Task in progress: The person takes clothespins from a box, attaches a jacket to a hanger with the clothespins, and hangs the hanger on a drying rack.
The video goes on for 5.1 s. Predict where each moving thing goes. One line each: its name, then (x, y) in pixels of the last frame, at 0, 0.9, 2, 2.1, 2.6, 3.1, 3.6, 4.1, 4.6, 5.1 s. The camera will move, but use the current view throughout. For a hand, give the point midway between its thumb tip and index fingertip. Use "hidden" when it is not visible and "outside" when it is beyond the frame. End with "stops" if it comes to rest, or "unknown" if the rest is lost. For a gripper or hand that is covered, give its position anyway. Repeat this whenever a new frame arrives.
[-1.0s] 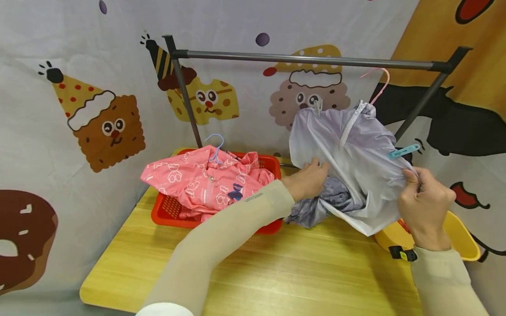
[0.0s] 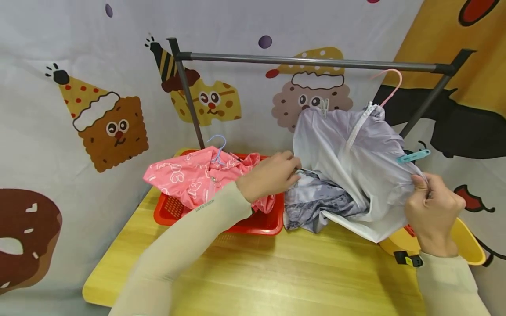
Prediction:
left hand: (302, 174) (260, 156) (211, 125) (204, 121) (193, 107) stops

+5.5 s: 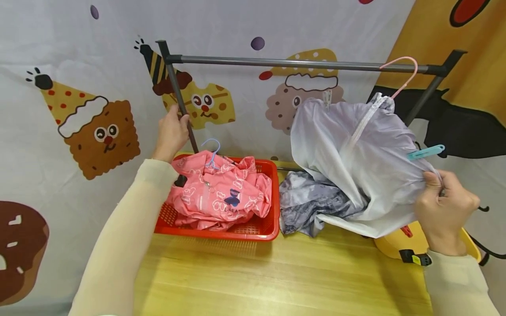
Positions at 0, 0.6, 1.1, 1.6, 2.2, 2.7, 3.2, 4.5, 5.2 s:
lavender-white jacket clipped to pink hanger: (364, 162) (378, 158) (383, 157) (383, 157) (380, 166) (380, 166) (380, 167) (378, 165) (358, 166)
right hand: (435, 172) (454, 169) (462, 165) (463, 164) (455, 173) (454, 173) (465, 170) (450, 169) (421, 165)

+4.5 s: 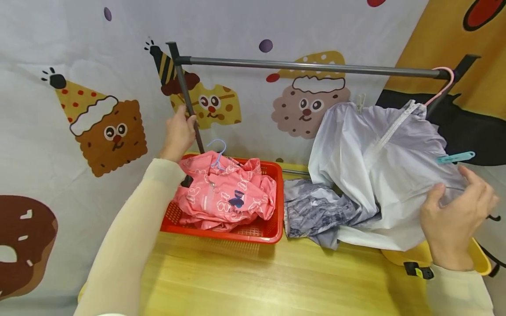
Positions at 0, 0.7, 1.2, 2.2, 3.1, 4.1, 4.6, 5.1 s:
lavender-white jacket clipped to pink hanger: (385, 169) (364, 171) (371, 171) stops
pink patterned jacket on blue hanger: (219, 193) (219, 193) (219, 193) (219, 193) (219, 193) (219, 188) (220, 186) (222, 181)
left hand: (194, 113) (194, 113) (193, 114) (198, 148) (186, 171) (181, 162) (181, 151) (177, 136)
right hand: (459, 176) (429, 171) (404, 178) (313, 196) (285, 196) (280, 198) (281, 190) (277, 184)

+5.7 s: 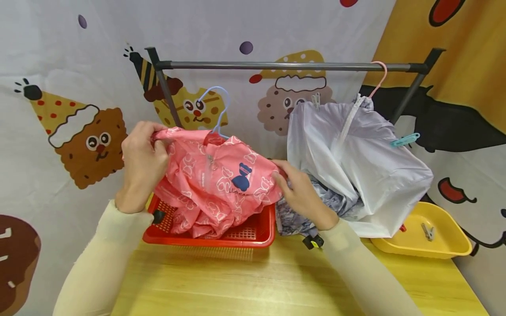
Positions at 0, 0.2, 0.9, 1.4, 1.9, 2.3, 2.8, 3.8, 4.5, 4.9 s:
pink patterned jacket on blue hanger: (215, 178) (216, 177) (220, 175) (223, 173) (224, 171) (223, 170) (226, 170) (231, 174) stops
left hand: (163, 133) (162, 131) (170, 124) (173, 133) (165, 138) (161, 132) (163, 139) (164, 141) (177, 145) (173, 143)
right hand: (272, 169) (271, 167) (280, 155) (287, 152) (292, 149) (294, 149) (297, 148) (302, 151) (300, 154) (298, 155)

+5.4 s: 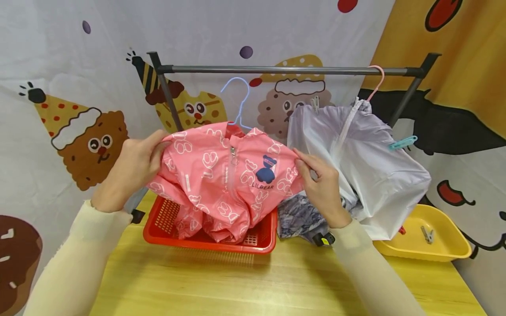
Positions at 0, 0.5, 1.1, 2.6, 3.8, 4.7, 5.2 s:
left hand: (171, 146) (170, 151) (169, 152) (167, 154) stops
right hand: (298, 156) (313, 168) (329, 174) (398, 171) (441, 185) (416, 212) (408, 226)

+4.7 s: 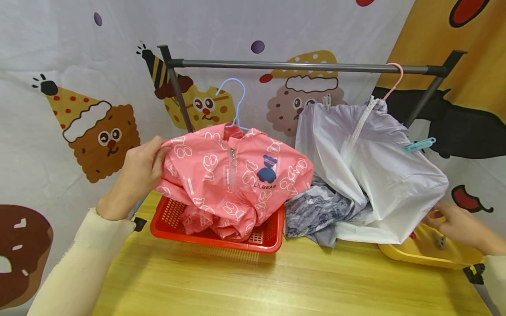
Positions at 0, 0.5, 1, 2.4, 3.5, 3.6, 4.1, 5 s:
red clothespin: (413, 235) (413, 235) (414, 235) (431, 234) (451, 220) (451, 220) (438, 219) (380, 209)
right hand: (429, 217) (419, 231) (421, 239) (435, 235) (457, 215) (456, 214) (439, 214) (384, 212)

